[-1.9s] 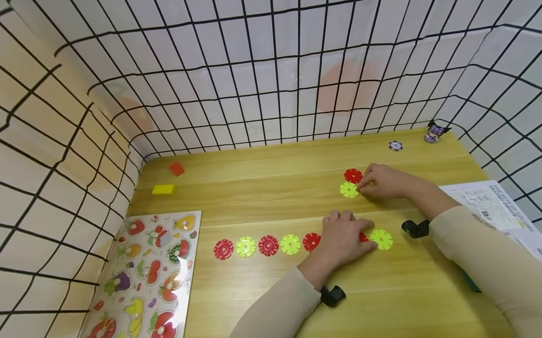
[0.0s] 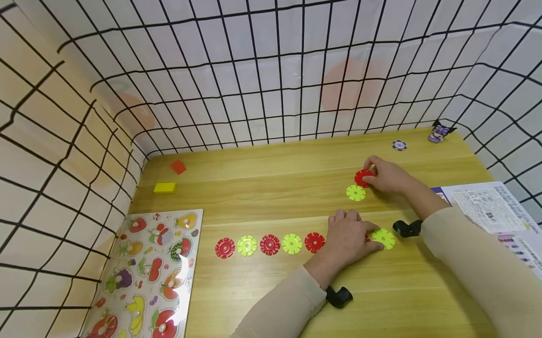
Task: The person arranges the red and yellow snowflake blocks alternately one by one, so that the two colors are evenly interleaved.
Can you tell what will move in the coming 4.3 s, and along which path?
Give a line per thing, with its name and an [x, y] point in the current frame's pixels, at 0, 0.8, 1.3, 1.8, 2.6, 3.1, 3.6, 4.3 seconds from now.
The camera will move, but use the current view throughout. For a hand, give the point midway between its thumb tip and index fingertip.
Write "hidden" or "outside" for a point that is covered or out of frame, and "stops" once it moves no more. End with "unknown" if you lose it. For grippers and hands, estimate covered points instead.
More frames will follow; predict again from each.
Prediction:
red snowflake block: [364, 178] [407, 230] [408, 239] stops
yellow snowflake block: [356, 192] [356, 192] [356, 192] [356, 192] [356, 192] [358, 194] [373, 198] [432, 231]
left hand: [385, 238] [386, 237] [385, 238] [386, 237] [385, 237] [385, 238] [391, 239] [410, 241]
right hand: [367, 175] [407, 224] [407, 233] [406, 231] [360, 190] [360, 193] [378, 194] [429, 223]

